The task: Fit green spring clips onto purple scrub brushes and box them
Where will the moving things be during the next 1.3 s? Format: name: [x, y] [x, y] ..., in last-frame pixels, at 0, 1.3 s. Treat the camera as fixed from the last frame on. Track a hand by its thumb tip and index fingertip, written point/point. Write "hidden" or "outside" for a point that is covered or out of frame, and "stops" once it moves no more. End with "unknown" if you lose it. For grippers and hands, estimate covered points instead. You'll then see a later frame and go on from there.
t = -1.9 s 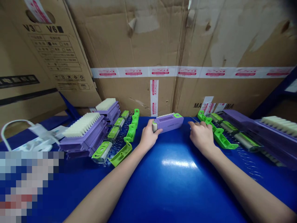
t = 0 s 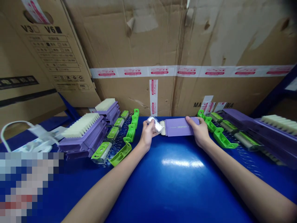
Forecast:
left hand: [154, 118]/[152, 121] [170, 133]/[157, 119]
right hand: [186, 117]/[191, 118] [184, 121]/[185, 121]

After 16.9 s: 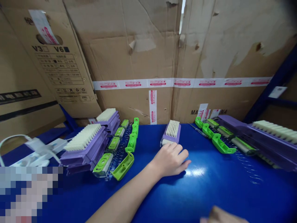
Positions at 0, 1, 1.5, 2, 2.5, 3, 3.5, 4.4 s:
purple scrub brush with green end: [171, 134] [171, 134] [171, 134] [171, 134] [172, 133] [168, 131] [158, 118] [180, 114]
purple brush shell: [233, 124] [233, 124] [233, 124] [228, 115] [207, 106] [199, 137] [183, 147] [183, 147]
clear plastic end cap: hidden hidden hidden hidden [172, 145] [164, 140] [153, 133] [169, 115]
left hand: [190, 162]/[183, 156] [189, 160]/[183, 154] [188, 159]/[181, 154] [187, 159]/[181, 154] [176, 145]/[170, 132] [170, 140]/[159, 128] [155, 128]/[147, 125] [149, 122]/[160, 127]

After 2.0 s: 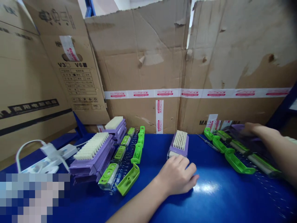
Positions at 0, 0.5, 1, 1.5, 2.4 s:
purple scrub brush with green end: [179, 145] [180, 145] [176, 142] [165, 129] [188, 126]
purple brush shell: [242, 130] [220, 123] [211, 154] [194, 164] [194, 164]
clear plastic end cap: hidden [180, 159] [172, 153] [160, 144] [176, 126]
left hand: [197, 177]/[190, 170] [184, 159]/[178, 144] [177, 153]/[166, 139] [162, 140]/[154, 136] [156, 134]/[167, 138]
right hand: [239, 130]/[242, 129] [211, 126]/[219, 114] [200, 149]/[203, 137] [197, 141]/[198, 127] [195, 132]/[194, 114]

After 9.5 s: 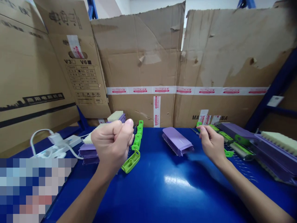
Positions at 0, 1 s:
left hand: [135, 123]/[113, 146] [185, 154]/[171, 144]
right hand: [201, 128]/[196, 130] [221, 203]/[216, 182]

